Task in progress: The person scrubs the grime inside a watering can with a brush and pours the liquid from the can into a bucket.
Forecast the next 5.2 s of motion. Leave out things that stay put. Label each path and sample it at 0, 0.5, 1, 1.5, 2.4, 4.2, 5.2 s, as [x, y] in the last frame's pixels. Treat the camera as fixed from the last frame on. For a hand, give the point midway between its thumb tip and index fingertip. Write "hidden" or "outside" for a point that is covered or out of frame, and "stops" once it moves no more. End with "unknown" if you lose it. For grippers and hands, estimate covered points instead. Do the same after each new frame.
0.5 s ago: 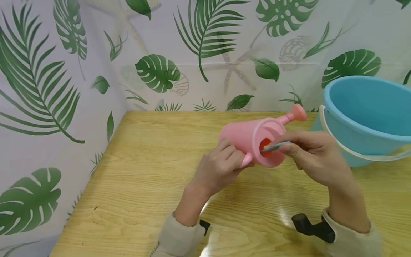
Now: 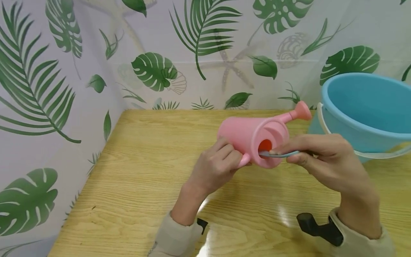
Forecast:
pink watering can: [253, 138] [256, 139] [255, 138] [253, 136] [251, 135] [241, 128] [241, 129]
blue-gray cleaning brush: [276, 155] [273, 160] [281, 161] [276, 159] [270, 152] [257, 138] [263, 136]
left hand: [247, 160] [250, 161] [248, 160] [247, 159] [245, 158] [241, 153] [239, 152]
right hand: [281, 156] [279, 162] [284, 163] [280, 159] [274, 155] [277, 137] [274, 134]

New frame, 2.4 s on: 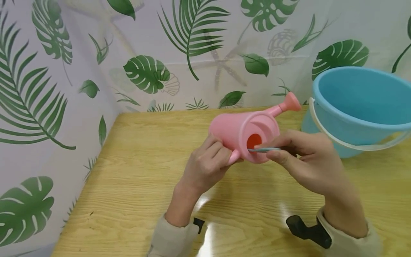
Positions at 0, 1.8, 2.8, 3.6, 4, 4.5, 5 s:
pink watering can: [243, 133] [233, 127] [233, 128] [234, 129] [238, 132] [229, 125] [225, 124]
blue-gray cleaning brush: [260, 150] [248, 137] [254, 134] [249, 142] [256, 142] [255, 134] [254, 134]
left hand: [238, 156] [234, 152] [232, 151] [233, 152] [235, 154] [232, 149] [228, 148]
right hand: [264, 152] [267, 134] [265, 132] [253, 142] [262, 148] [268, 139] unknown

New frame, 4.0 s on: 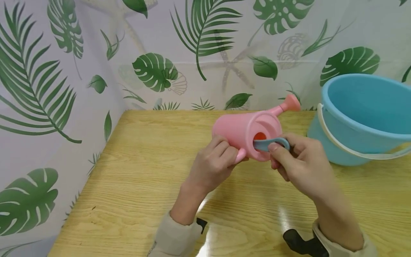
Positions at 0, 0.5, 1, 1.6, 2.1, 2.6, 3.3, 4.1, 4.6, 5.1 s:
pink watering can: [246, 133] [238, 126] [233, 125] [239, 129] [245, 134] [241, 128] [240, 128] [241, 129] [240, 128] [246, 130]
blue-gray cleaning brush: [265, 145] [264, 136] [264, 136] [263, 136] [259, 145] [265, 132] [265, 134] [263, 137] [262, 141] [268, 143]
left hand: [243, 155] [239, 151] [236, 150] [238, 153] [240, 154] [241, 153] [240, 152] [242, 152] [241, 153] [246, 156]
right hand: [271, 151] [278, 142] unknown

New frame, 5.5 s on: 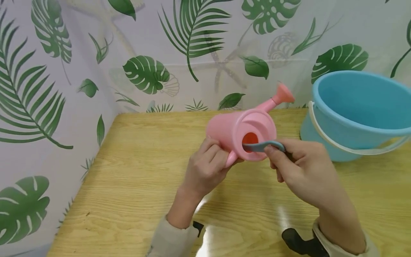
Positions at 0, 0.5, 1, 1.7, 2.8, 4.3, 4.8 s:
right hand: [264, 152] [262, 144] [275, 152] [267, 146] unknown

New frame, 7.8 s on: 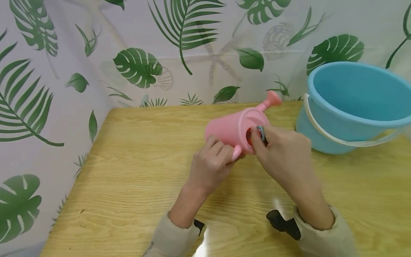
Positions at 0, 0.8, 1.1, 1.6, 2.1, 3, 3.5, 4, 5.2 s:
pink watering can: [238, 130] [241, 132] [240, 132] [240, 131] [237, 130] [239, 132] [241, 131] [244, 136] [247, 148]
blue-gray cleaning brush: [259, 131] [265, 132] [262, 131] [259, 130] [253, 129] [255, 132] [255, 130] [253, 135] [247, 143]
left hand: [239, 154] [243, 158] [243, 158] [242, 157] [238, 157] [239, 158] [231, 158] [231, 161] [231, 165]
right hand: [267, 141] [267, 142] [264, 139] [263, 136] [259, 132] [264, 140] [264, 135] [264, 136] [258, 143]

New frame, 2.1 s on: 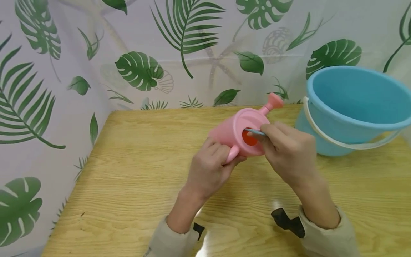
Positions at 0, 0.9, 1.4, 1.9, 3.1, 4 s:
pink watering can: [238, 133] [240, 134] [243, 134] [245, 139] [248, 150] [250, 151]
blue-gray cleaning brush: [254, 132] [256, 134] [256, 133] [254, 137] [249, 145] [252, 147]
left hand: [240, 159] [240, 160] [233, 160] [233, 163] [232, 167] [234, 168]
right hand: [261, 134] [265, 142] [265, 137] [265, 139] [259, 146] [257, 144]

